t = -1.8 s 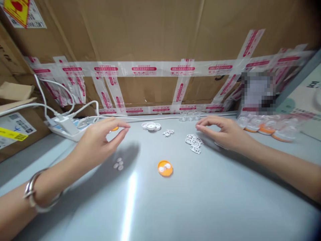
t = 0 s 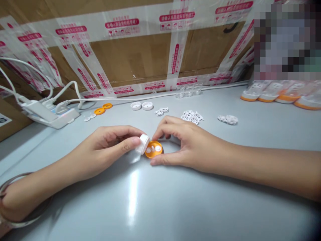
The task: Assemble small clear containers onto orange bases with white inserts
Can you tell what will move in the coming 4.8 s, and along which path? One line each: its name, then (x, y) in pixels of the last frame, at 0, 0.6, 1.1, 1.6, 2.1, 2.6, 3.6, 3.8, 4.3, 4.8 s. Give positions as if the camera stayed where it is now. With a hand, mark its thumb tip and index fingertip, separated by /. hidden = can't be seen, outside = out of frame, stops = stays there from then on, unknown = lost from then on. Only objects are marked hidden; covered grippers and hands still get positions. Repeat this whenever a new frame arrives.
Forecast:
orange round base: (154, 150) (154, 152) (155, 153) (153, 154) (152, 155) (150, 157) (150, 153) stops
white round cap insert: (143, 144) (144, 147) (147, 147) (152, 147) (148, 146) stops
white perforated basket lid: hidden hidden hidden hidden hidden hidden hidden hidden (201, 113) (140, 94)
left hand: (142, 139)/(148, 140) (144, 142)/(147, 143) (150, 145)/(148, 147) (156, 158)/(155, 152) (150, 155)/(152, 148) (146, 154)/(158, 147) (141, 158)/(148, 130) (135, 153)/(144, 126) (126, 148)/(139, 130) (120, 128)/(128, 106)
right hand: (152, 164)/(153, 146) (150, 166)/(158, 148) (149, 166)/(160, 150) (150, 162)/(158, 149) (156, 155)/(153, 147) (158, 156)/(153, 147) (193, 104)/(194, 105) (210, 103)/(213, 106) (196, 111)/(199, 113) (146, 95)/(150, 102)

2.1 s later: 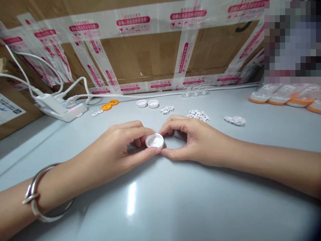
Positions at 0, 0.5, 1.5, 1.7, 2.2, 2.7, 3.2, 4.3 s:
white perforated basket lid: hidden hidden hidden hidden (209, 112) (154, 89) (114, 97) (134, 113)
white lens holder stem: (171, 108) (171, 108) (171, 108) (171, 108) (171, 108) (171, 108) (171, 108) (149, 123)
left hand: (157, 150)/(158, 144) (154, 149)/(165, 143) (149, 151)/(157, 126) (144, 146)/(152, 122) (136, 141)/(148, 125) (134, 121)/(141, 100) (116, 106)/(123, 93) (131, 123)/(140, 110)
right hand: (163, 151)/(160, 143) (164, 151)/(160, 143) (202, 103)/(202, 103) (219, 102)/(220, 106) (203, 110)/(206, 112) (161, 90)/(163, 97) (167, 96)/(168, 96) (140, 115)/(139, 111)

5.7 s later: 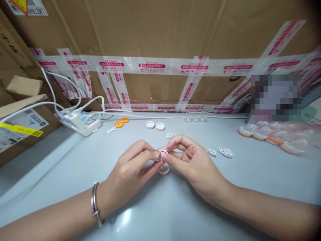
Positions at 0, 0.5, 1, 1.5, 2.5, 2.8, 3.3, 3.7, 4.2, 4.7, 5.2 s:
white lens holder stem: (158, 158) (156, 158) (157, 160) (150, 155) (152, 156) (154, 160) (152, 157) (156, 156) (155, 156) stops
left hand: (159, 164)/(164, 160) (156, 162)/(162, 155) (156, 163)/(161, 160) (154, 159)/(155, 152) (154, 161)/(156, 154) (156, 161)/(157, 158) (156, 160)/(157, 155) (154, 160)/(160, 154) (153, 163)/(160, 158) (157, 161)/(161, 159) (156, 160)/(162, 152)
right hand: (161, 156)/(171, 149) (163, 156)/(170, 145) (162, 156)/(164, 144) (167, 147)/(160, 143) (162, 156)/(161, 152) (159, 159)/(160, 154) (161, 155)/(158, 149) (162, 156)/(158, 145) (160, 160)/(153, 144) (159, 158)/(152, 145) (166, 156)/(158, 144)

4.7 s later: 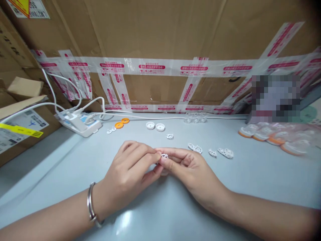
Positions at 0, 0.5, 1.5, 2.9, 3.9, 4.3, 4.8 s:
white perforated basket lid: (164, 157) (161, 156) (164, 158) (186, 146) (179, 168) (176, 169) (176, 170)
white lens holder stem: (154, 157) (153, 157) hidden (184, 149) (170, 164) (169, 166) (172, 167)
white perforated basket lid: (170, 137) (170, 137) (170, 137) (176, 136) (178, 167) (177, 169) (177, 169)
left hand: (157, 162)/(161, 161) (157, 161)/(162, 153) (157, 164)/(163, 160) (172, 138)/(171, 141) (171, 170)/(181, 164) (171, 173)/(178, 166) (172, 173)/(181, 167)
right hand: (159, 159)/(152, 146) (166, 157)/(158, 145) (160, 162)/(153, 148) (185, 148)/(179, 137) (181, 166)/(174, 164) (180, 170)/(170, 162) (180, 172)/(172, 165)

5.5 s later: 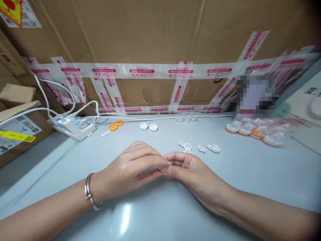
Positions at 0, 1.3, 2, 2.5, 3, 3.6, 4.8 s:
orange round base: hidden hidden hidden hidden hidden (151, 151) (148, 157)
white round cap insert: hidden (156, 167) (159, 163) (157, 162) (153, 150) (150, 146) (147, 152)
white perforated basket lid: hidden hidden (157, 157) (157, 155) (151, 142) (151, 132) (152, 138)
white lens holder stem: hidden hidden (158, 161) (157, 159) (152, 146) (151, 138) (150, 144)
white perforated basket lid: hidden hidden (159, 157) (158, 155) (153, 142) (152, 130) (153, 138)
clear plastic container: (194, 117) (194, 117) (194, 117) (194, 117) (198, 114) (167, 112) (151, 141)
left hand: (160, 171)/(170, 165) (157, 166)/(164, 167) (159, 174)/(162, 152) (162, 167)/(163, 157) (157, 155)/(157, 144) (147, 144)/(154, 137) (144, 148)/(151, 144)
right hand: (162, 171)/(160, 161) (157, 175)/(158, 155) (163, 170)/(162, 148) (198, 118)/(195, 109) (197, 114)/(198, 108) (168, 114)/(167, 102) (157, 148)/(153, 135)

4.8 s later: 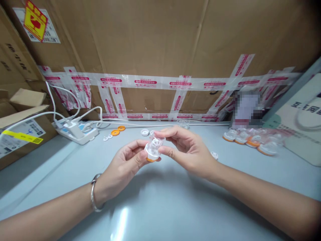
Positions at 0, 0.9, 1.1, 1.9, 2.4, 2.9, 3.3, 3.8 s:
orange round base: (151, 159) (155, 163) (156, 161) (159, 164) (159, 170) (159, 177) (160, 174) (158, 166)
white round cap insert: (151, 154) (156, 157) (157, 157) (157, 159) (154, 154) (160, 171) (159, 168) (158, 161)
white perforated basket lid: (156, 143) (158, 145) (157, 144) (158, 149) (155, 145) (164, 158) (162, 158) (158, 150)
white lens holder stem: (154, 148) (157, 151) (157, 150) (158, 153) (154, 150) (162, 164) (160, 163) (158, 155)
white perforated basket lid: (157, 142) (159, 145) (158, 144) (160, 148) (156, 144) (165, 158) (163, 158) (159, 149)
clear plastic container: (155, 145) (157, 147) (157, 144) (157, 147) (154, 143) (162, 158) (161, 158) (157, 150)
left hand: (149, 151)/(155, 147) (153, 152)/(158, 152) (153, 152)/(157, 153) (157, 158)/(154, 156) (160, 158)/(154, 153) (157, 167)/(164, 163) (161, 168)/(162, 162) (157, 158)/(163, 156)
right hand: (161, 151)/(158, 139) (160, 146)/(167, 144) (162, 141)/(167, 144) (157, 165)/(152, 141) (157, 161)/(152, 134) (172, 160)/(157, 160) (169, 161)/(157, 156) (163, 145)/(153, 138)

